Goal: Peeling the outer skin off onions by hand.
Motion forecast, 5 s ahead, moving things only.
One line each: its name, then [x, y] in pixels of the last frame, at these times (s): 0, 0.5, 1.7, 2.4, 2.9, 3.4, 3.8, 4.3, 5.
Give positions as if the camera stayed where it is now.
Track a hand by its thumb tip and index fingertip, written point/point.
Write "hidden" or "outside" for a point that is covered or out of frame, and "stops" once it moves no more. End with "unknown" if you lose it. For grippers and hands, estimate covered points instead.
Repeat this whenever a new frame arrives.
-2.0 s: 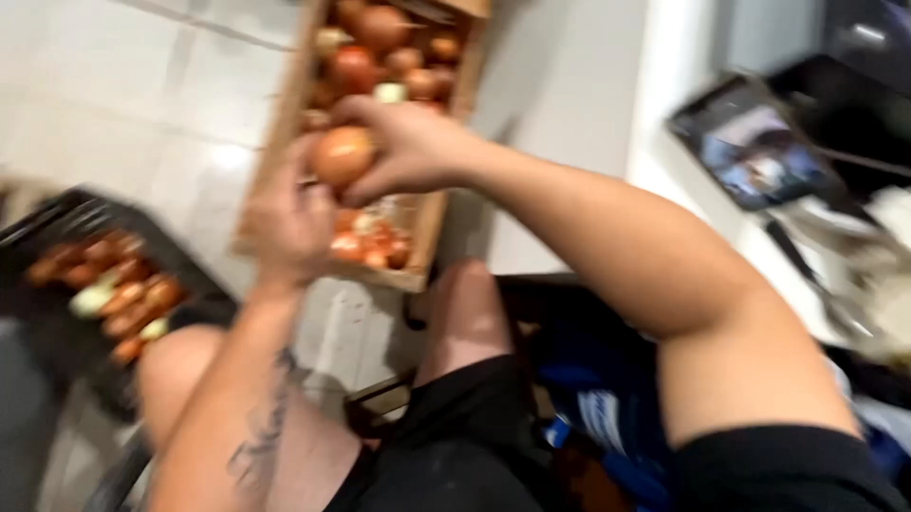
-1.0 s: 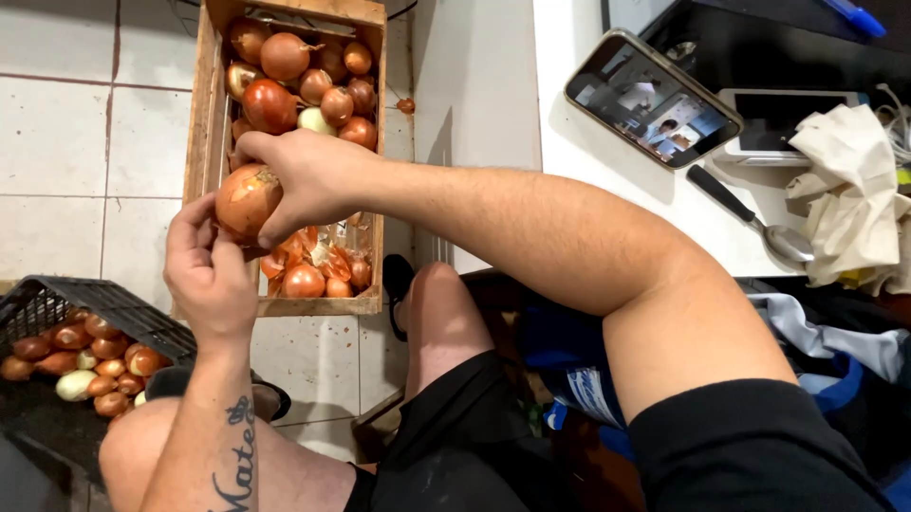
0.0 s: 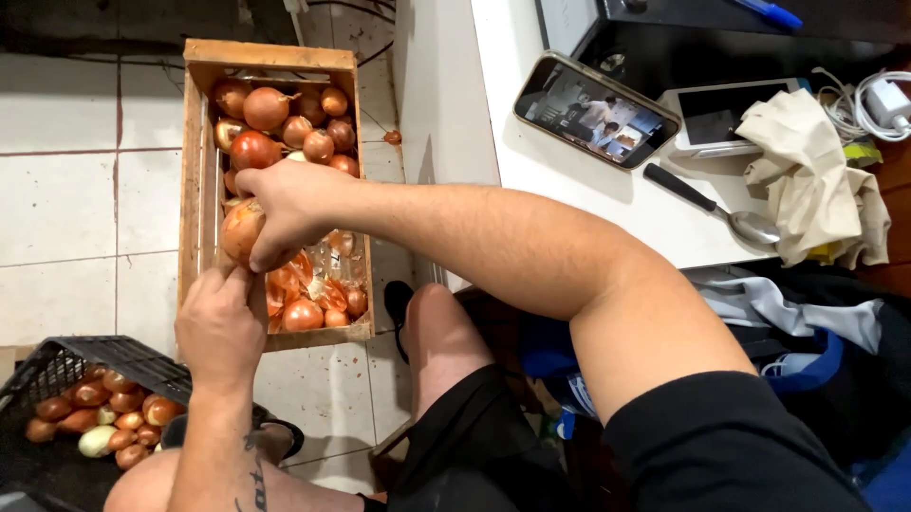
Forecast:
large brown onion: [246, 232] [239, 243] [254, 274] [258, 274] [241, 274] [255, 276] [259, 272] [253, 268] [235, 267]
left hand: [257, 279]/[250, 279] [275, 284]/[202, 247] [301, 290]/[244, 253] [306, 290]/[248, 253] [275, 279]/[226, 256] [299, 280]/[230, 249] [305, 288]/[231, 245] [304, 281]/[222, 239] [280, 283]/[206, 243]
right hand: [255, 271]/[246, 206] [235, 275]/[244, 216] [266, 307]/[261, 245] [273, 309]/[266, 246] [247, 260]/[245, 239] [251, 242]/[256, 236] [264, 241]/[274, 239] [257, 233]/[268, 241] [261, 209]/[273, 223]

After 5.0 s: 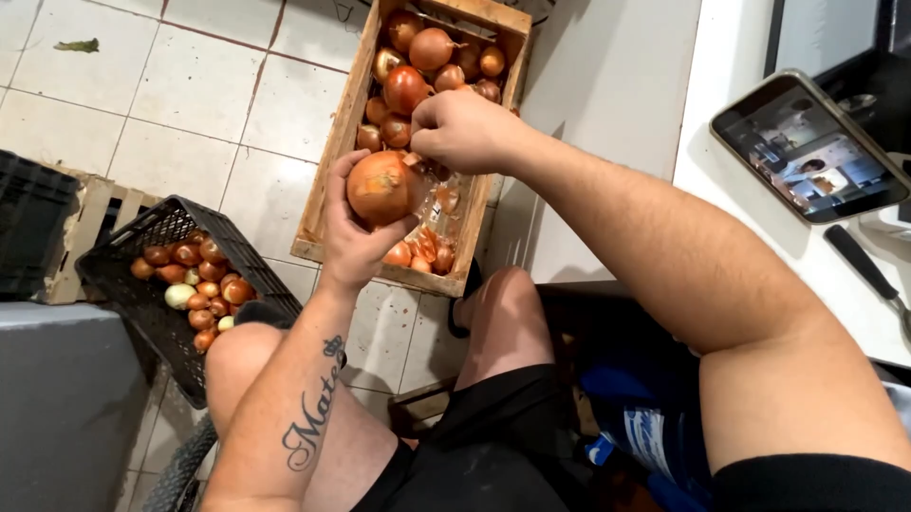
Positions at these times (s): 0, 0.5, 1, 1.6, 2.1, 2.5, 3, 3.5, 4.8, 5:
large brown onion: [384, 188] [361, 197] [324, 201] [345, 201] [360, 200] [366, 201] [357, 185] [366, 191] [372, 197] [363, 194]
left hand: [416, 217]/[368, 157] [374, 244]/[355, 157] [326, 252]/[324, 162] [343, 244]/[316, 173] [329, 228]/[353, 175] [371, 238]/[358, 158] [380, 219]/[341, 148] [385, 216]/[343, 158] [384, 222]/[368, 173] [372, 215]/[361, 177]
right hand: [426, 143]/[429, 160] [430, 142]/[438, 154] [445, 150]/[449, 159] [453, 147]/[446, 152] [409, 148]/[402, 151] [383, 169]/[371, 168] [368, 193]/[370, 174] [378, 188]/[385, 178] stops

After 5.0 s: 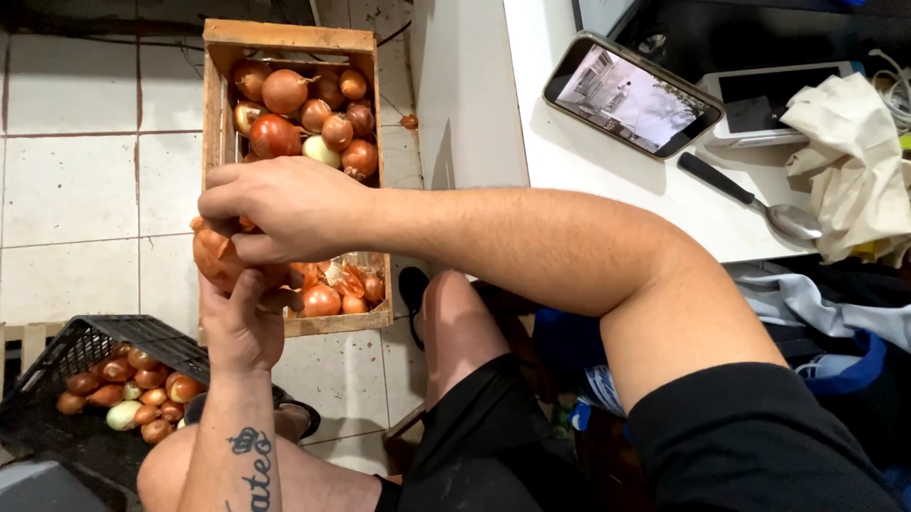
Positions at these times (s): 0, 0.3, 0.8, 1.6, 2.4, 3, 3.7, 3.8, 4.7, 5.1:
large brown onion: [232, 256] [219, 249] [228, 254] [156, 245] [192, 241] [184, 233] [240, 250] [240, 248] [244, 263] [258, 271]
left hand: [255, 272]/[233, 237] [235, 272]/[226, 239] [187, 268]/[241, 242] [83, 273]/[168, 233] [120, 265]/[201, 224] [158, 252]/[173, 215] [284, 274]/[194, 226] [272, 281]/[199, 236] [209, 280]/[200, 244] [223, 286]/[227, 245]
right hand: [238, 243]/[240, 228] [242, 250]/[226, 227] [243, 240]/[237, 232] [292, 271]/[296, 264] [258, 289]/[278, 255] [290, 254]/[263, 223] [277, 281]/[189, 232] [282, 279]/[202, 232] [267, 308]/[201, 217] [282, 313]/[228, 255]

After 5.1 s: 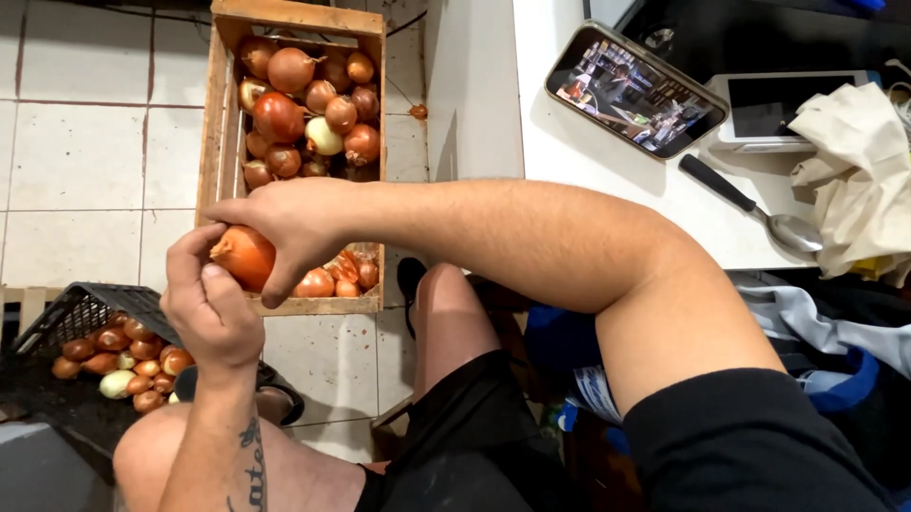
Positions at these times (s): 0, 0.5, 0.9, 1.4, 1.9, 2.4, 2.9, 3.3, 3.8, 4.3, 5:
large brown onion: [246, 256] [253, 257] [253, 255] [257, 258] [240, 237] [235, 239] [217, 223] [211, 216] [193, 181] [227, 160] [240, 200]
left hand: [209, 269]/[216, 228] [214, 269]/[225, 230] [219, 267]/[227, 231] [222, 270]/[236, 234] [208, 249]/[196, 237] [206, 250]/[206, 247] [196, 249]/[197, 246] [134, 254]/[140, 251] [152, 236]/[157, 235] [251, 215]/[239, 195] [221, 237]/[202, 201]
right hand: [268, 300]/[218, 238] [277, 298]/[221, 213] [277, 296]/[245, 236] [282, 297]/[244, 237] [257, 289]/[217, 213] [252, 295]/[200, 212] [243, 274]/[180, 189] [229, 280]/[167, 184] [178, 182]/[155, 156] [198, 168]/[195, 130] [267, 248]/[206, 165]

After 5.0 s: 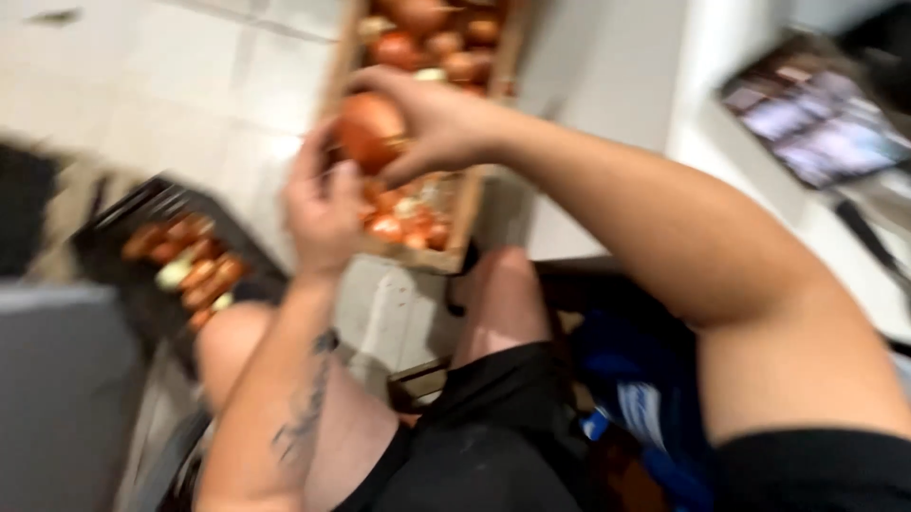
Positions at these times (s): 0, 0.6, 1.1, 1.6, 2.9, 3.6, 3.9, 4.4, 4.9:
large brown onion: [370, 132] [367, 138] [368, 141] [369, 140] [367, 112] [387, 82] [368, 110] [334, 152] [333, 151]
left hand: [346, 164]/[335, 125] [340, 166]/[319, 116] [332, 162]/[320, 119] [326, 169]/[322, 123] [362, 171]/[327, 126] [390, 160]/[377, 195] [395, 167]/[340, 99] [389, 178]/[303, 118] [397, 165]/[301, 128]
right hand: [384, 185]/[348, 90] [375, 194]/[345, 97] [380, 197]/[348, 104] [380, 196]/[348, 103] [362, 126]/[360, 80] [376, 59]/[380, 73] [364, 145]/[371, 81] [354, 176]/[312, 103] [352, 144]/[336, 127]

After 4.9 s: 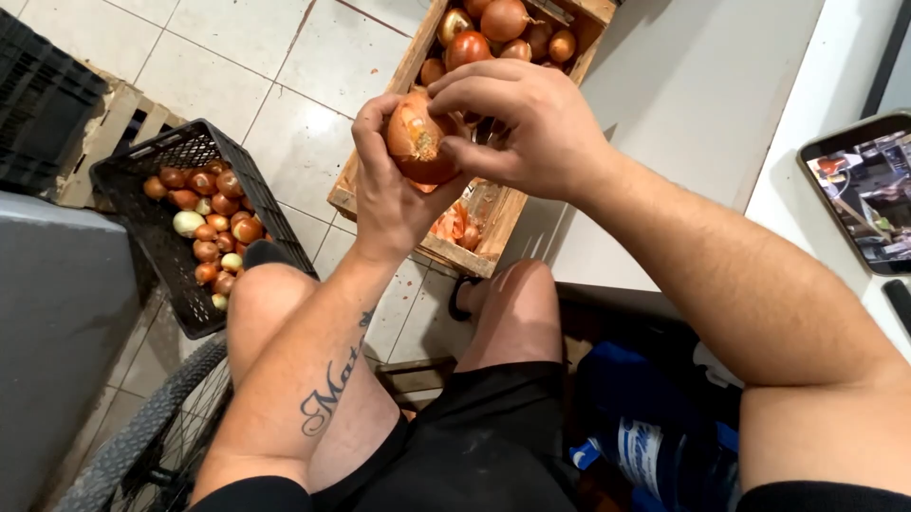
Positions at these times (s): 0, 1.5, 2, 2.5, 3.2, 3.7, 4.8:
left hand: [478, 165]/[399, 108] [464, 160]/[392, 114] [472, 173]/[377, 108] [475, 172]/[393, 111] [461, 155]/[383, 109] stops
right hand: [445, 135]/[436, 115] [451, 142]/[459, 132] [471, 96]/[484, 102] [471, 116]/[473, 116] [452, 147]/[444, 109] [455, 138]/[438, 109] [452, 150]/[436, 109]

